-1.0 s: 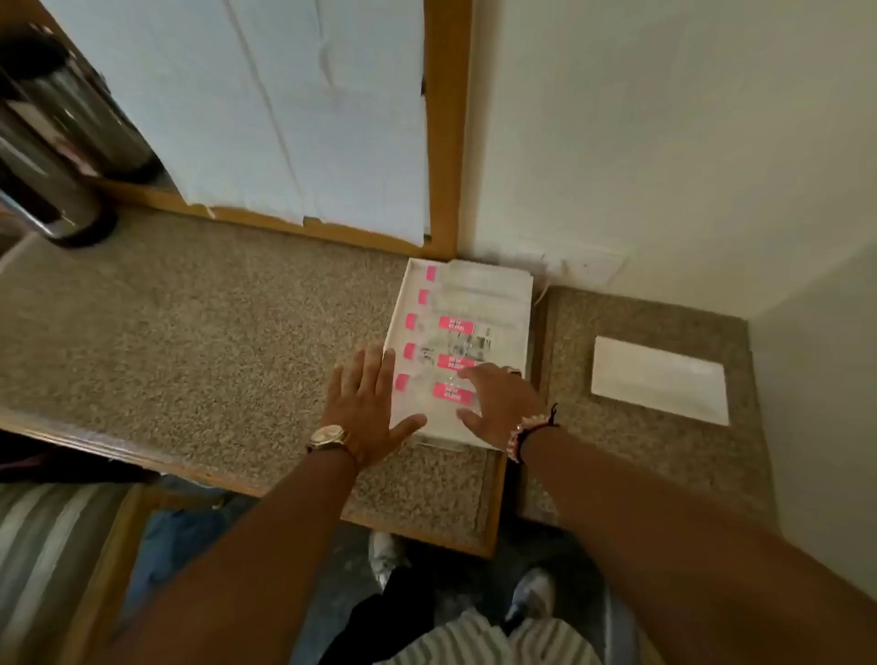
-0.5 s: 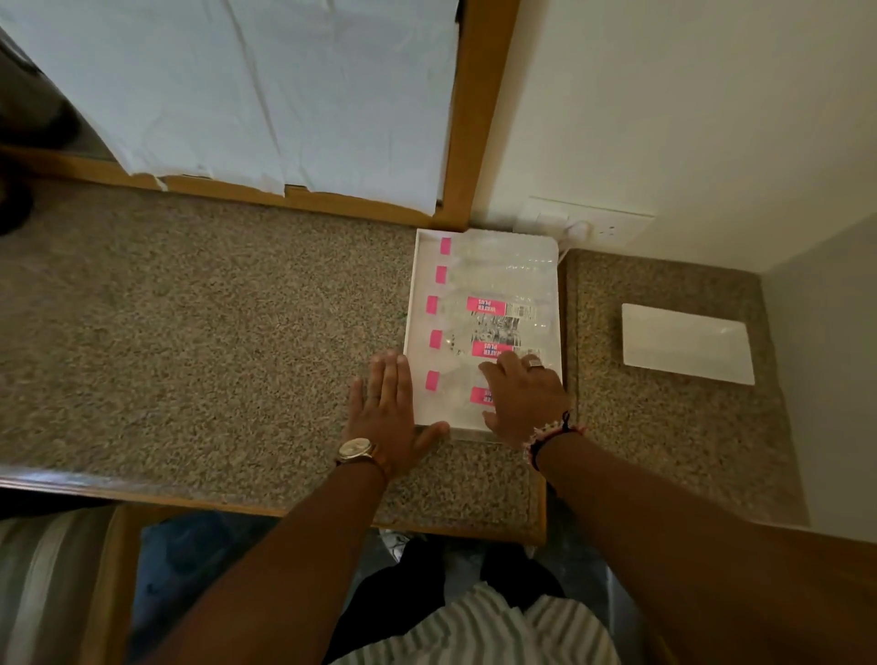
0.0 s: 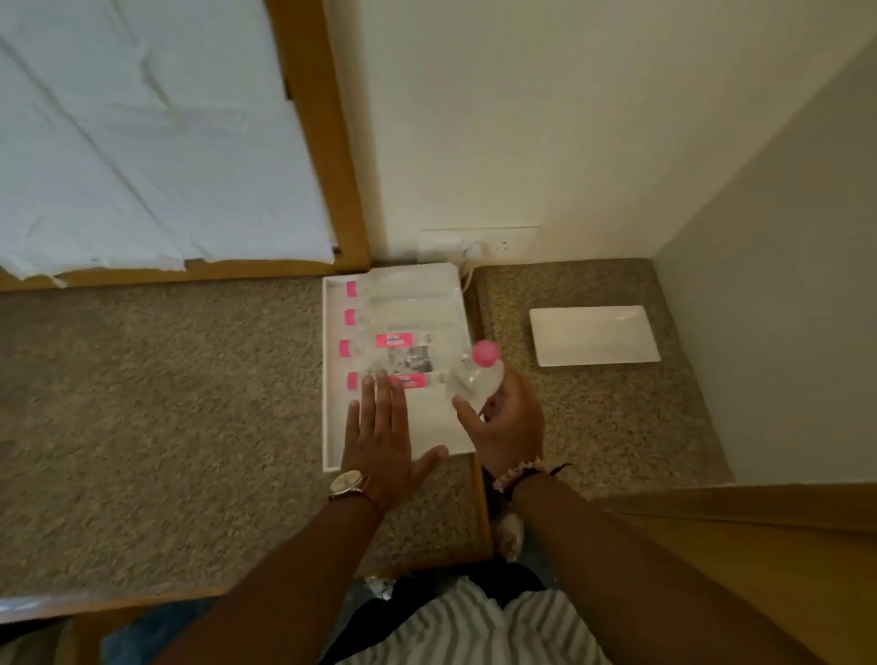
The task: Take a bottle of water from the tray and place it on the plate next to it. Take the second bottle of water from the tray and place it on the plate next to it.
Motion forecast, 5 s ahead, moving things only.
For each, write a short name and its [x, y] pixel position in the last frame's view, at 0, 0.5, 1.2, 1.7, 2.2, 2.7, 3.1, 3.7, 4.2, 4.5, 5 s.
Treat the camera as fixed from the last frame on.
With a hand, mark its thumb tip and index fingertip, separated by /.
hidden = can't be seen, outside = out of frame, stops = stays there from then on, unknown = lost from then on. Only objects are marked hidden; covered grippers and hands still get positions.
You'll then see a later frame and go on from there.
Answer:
clear water bottle with pink cap: [473, 380] [602, 312] [574, 314] stops
clear water bottle with pink cap: [404, 380] [404, 380] [404, 380] [404, 380] [404, 380] [412, 386] [584, 370] [625, 314] [615, 317] stops
left hand: [445, 445]/[394, 381] [572, 402]/[540, 342] [563, 397]/[534, 346] [463, 457]/[422, 398] [408, 473]/[375, 423] [411, 479]/[379, 429] [511, 464]/[480, 394] [578, 412]/[552, 358] [577, 411]/[549, 360] [576, 413]/[550, 360] [479, 446]/[434, 394]
right hand: [451, 400]/[480, 371] [581, 322]/[615, 307] [547, 322]/[591, 308] [494, 399]/[500, 387] [419, 408]/[412, 363] [406, 408]/[421, 365] [558, 374]/[598, 359] [598, 321]/[636, 312] [584, 333]/[628, 317] [582, 333]/[628, 314] [525, 419]/[535, 395]

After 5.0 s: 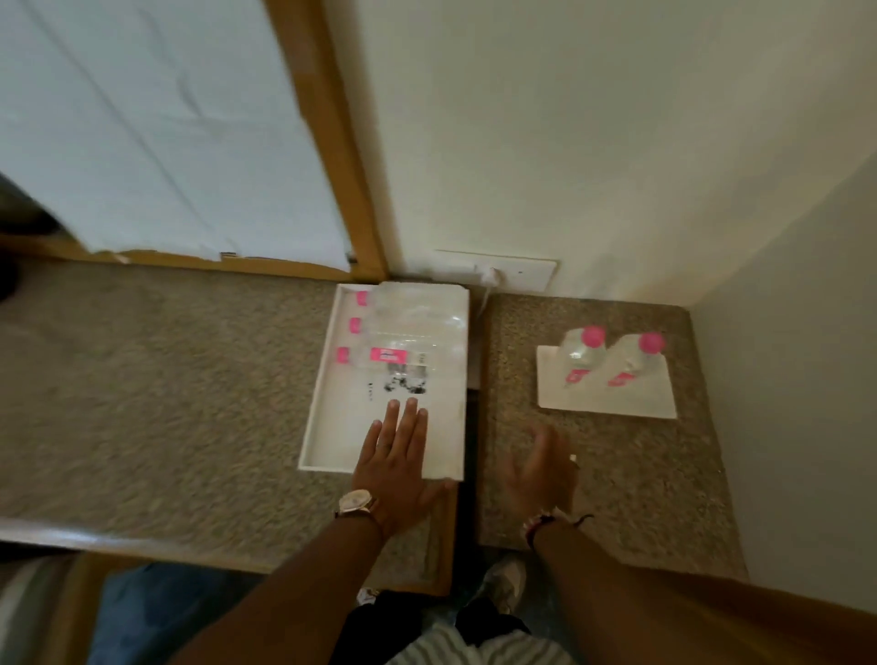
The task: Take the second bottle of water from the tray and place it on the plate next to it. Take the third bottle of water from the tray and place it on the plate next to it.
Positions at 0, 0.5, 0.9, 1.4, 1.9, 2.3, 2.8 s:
clear water bottle with pink cap: [392, 357] [392, 357] [391, 367] [583, 423] [703, 379] [681, 364] [668, 369]
left hand: [452, 475]/[419, 413] [382, 487]/[359, 426] [381, 491]/[360, 431] [518, 516]/[510, 440] [586, 480]/[547, 419] stops
right hand: [507, 457]/[522, 433] [396, 378]/[391, 342] [387, 385]/[391, 349] [553, 426]/[600, 417] [676, 387]/[719, 382] [654, 368]/[698, 363] [640, 389]/[691, 367]

